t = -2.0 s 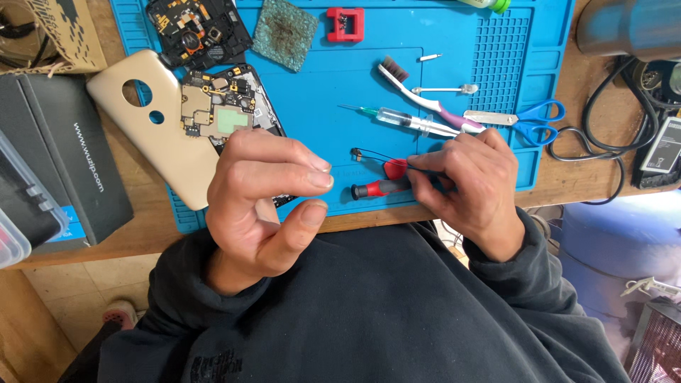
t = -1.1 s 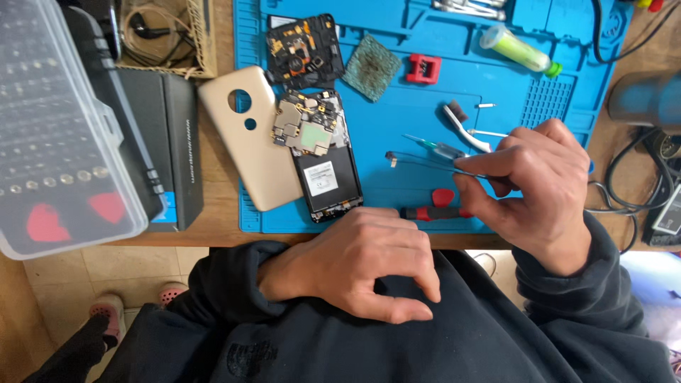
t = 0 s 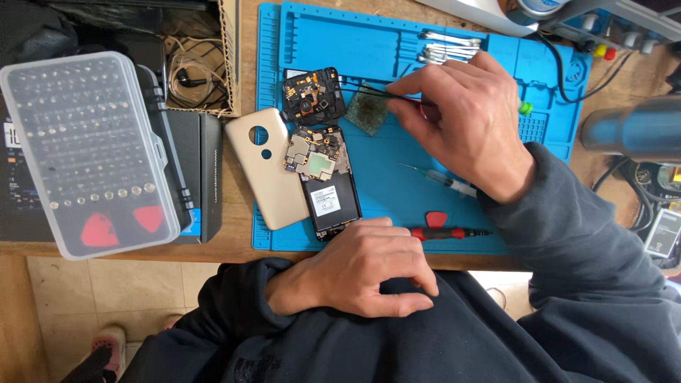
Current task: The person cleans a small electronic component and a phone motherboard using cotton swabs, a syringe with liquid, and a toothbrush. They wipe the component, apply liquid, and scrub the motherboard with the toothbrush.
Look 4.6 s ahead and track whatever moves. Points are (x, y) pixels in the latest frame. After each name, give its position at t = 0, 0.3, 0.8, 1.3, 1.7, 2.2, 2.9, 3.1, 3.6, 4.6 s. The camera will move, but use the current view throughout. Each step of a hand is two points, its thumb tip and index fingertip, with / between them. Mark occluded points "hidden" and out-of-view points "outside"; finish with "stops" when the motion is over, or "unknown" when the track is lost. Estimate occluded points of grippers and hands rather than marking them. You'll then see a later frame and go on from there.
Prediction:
black curved tweezers: (387, 95) (476, 152) (492, 209) (479, 202) (462, 209) (449, 205) (466, 207) stops
phone motherboard: (313, 153) (313, 153) (313, 153) (313, 155) (307, 158) (337, 148) (390, 193) (403, 210) (413, 231) (359, 211)
left hand: (435, 298)/(430, 293) (439, 301)/(435, 295) (354, 209)/(352, 163) (296, 180)/(328, 141) (299, 180)/(324, 138) (362, 212)/(348, 118) (425, 251)/(423, 152) (433, 262)/(434, 166) (453, 284)/(455, 213) (406, 273)/(381, 175)
right hand: (393, 107)/(394, 91) (481, 162)/(485, 153) (499, 217)/(503, 210) (485, 208)/(491, 201) (469, 214)/(475, 211) (452, 207)/(455, 200) (412, 252)/(429, 225) (441, 242)/(459, 236) (466, 260)/(468, 251) (496, 203)/(500, 201)

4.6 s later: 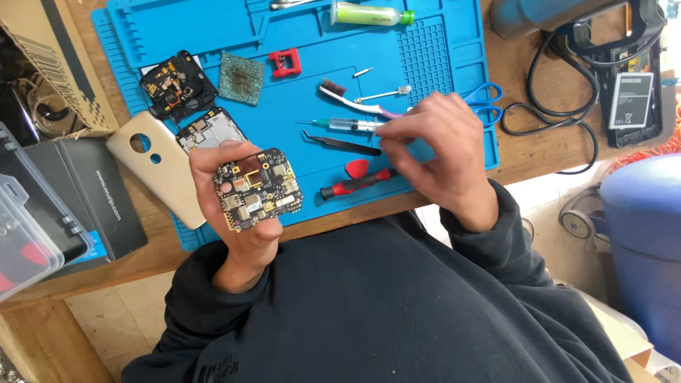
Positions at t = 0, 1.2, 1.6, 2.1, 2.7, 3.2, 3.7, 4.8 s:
phone motherboard: (257, 188) (294, 189) (300, 182) (304, 177) (302, 177) (307, 180) (311, 185) (312, 184)
syringe with green needle hub: (364, 127) (430, 88) (385, 138) (393, 163) (391, 163) (400, 152) (399, 159) (397, 159)
left hand: (273, 236)/(241, 147) (312, 228)/(277, 155) (319, 218)/(286, 145) (325, 215)/(293, 141) (319, 216)/(291, 141) (322, 218)/(292, 143) (328, 224)/(298, 149) (329, 221)/(301, 150)
right hand: (381, 135)/(379, 131) (421, 123)/(445, 74) (385, 152)/(392, 125) (388, 173)/(401, 148) (381, 168)/(397, 145) (398, 156)/(411, 133) (392, 162)/(406, 143) (389, 171)/(407, 140)

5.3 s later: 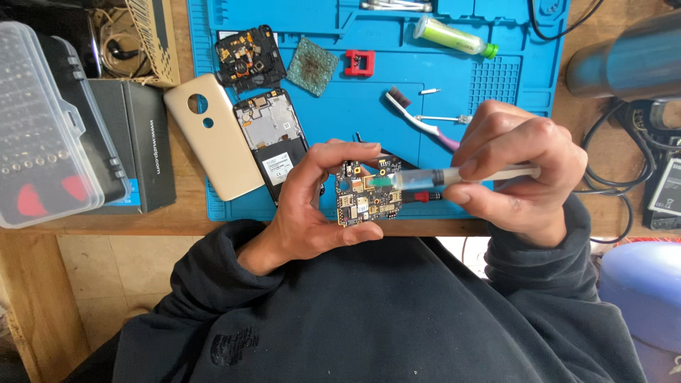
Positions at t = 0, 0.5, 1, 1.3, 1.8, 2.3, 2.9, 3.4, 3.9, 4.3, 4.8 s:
phone motherboard: (368, 189) (370, 212) (338, 228) (339, 235) (327, 236) (333, 227) (322, 183) (338, 181) (346, 193) stops
syringe with green needle hub: (447, 177) (387, 155) (355, 181) (356, 190) (341, 189) (341, 168) (474, 128) (466, 196) (439, 206) (437, 201) (466, 191)
left hand: (378, 234)/(367, 155) (376, 258)/(377, 170) (344, 285)/(347, 173) (342, 286)/(348, 188) (328, 292)/(334, 188) (345, 273)/(338, 182) (335, 229)/(318, 142) (347, 229)/(333, 140) (358, 244)/(341, 152) (362, 247)/(346, 153) (355, 246)/(343, 154)
right hand: (447, 188)/(474, 170) (400, 172)/(420, 142) (362, 99)/(367, 94) outside (272, 9)/outside (364, 183)/(349, 166) (475, 147)/(503, 109) (487, 215)/(497, 182) (452, 220)/(466, 194) (447, 214)/(460, 193) (482, 203)/(499, 179)

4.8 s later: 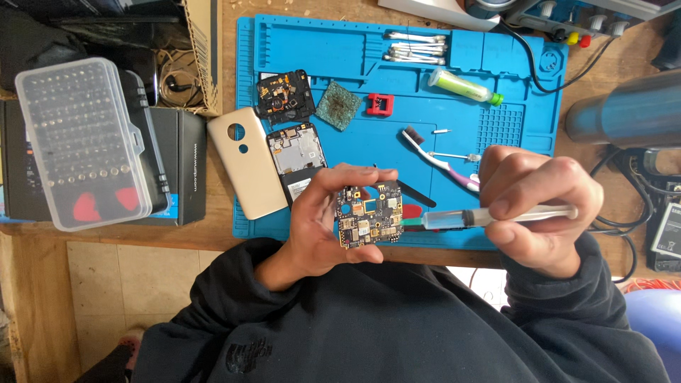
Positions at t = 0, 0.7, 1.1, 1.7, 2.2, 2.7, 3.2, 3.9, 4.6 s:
syringe with green needle hub: (477, 217) (486, 206) (486, 201) (475, 215) (487, 217) (501, 206) (503, 209) (509, 202) (516, 199)
left hand: (378, 261)/(370, 180) (374, 256)/(367, 176) (370, 248)/(363, 172) (366, 251)/(359, 174) (369, 254)/(363, 178) (373, 257)/(366, 181) stops
right hand: (491, 227)/(505, 208) (500, 217)/(515, 197) (502, 208)/(512, 190) (485, 218)/(496, 203) (496, 219)/(513, 206) (514, 208)/(532, 196) (518, 209)/(533, 197) (531, 202)/(544, 190) (536, 196)/(555, 186)

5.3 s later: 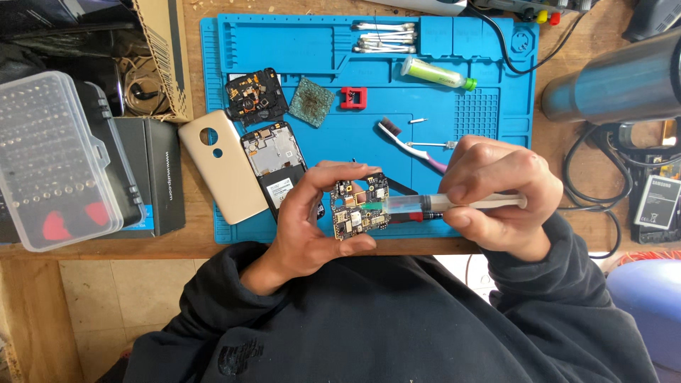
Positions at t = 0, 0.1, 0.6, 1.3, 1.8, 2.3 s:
syringe with green needle hub: (436, 202) (434, 200) (443, 193) (447, 200) (450, 198) (445, 201)
right hand: (448, 210)/(466, 193) (444, 209)/(460, 191) (451, 200)/(472, 183) (458, 201)/(473, 189) (463, 200)/(481, 186) (455, 205)/(474, 190)

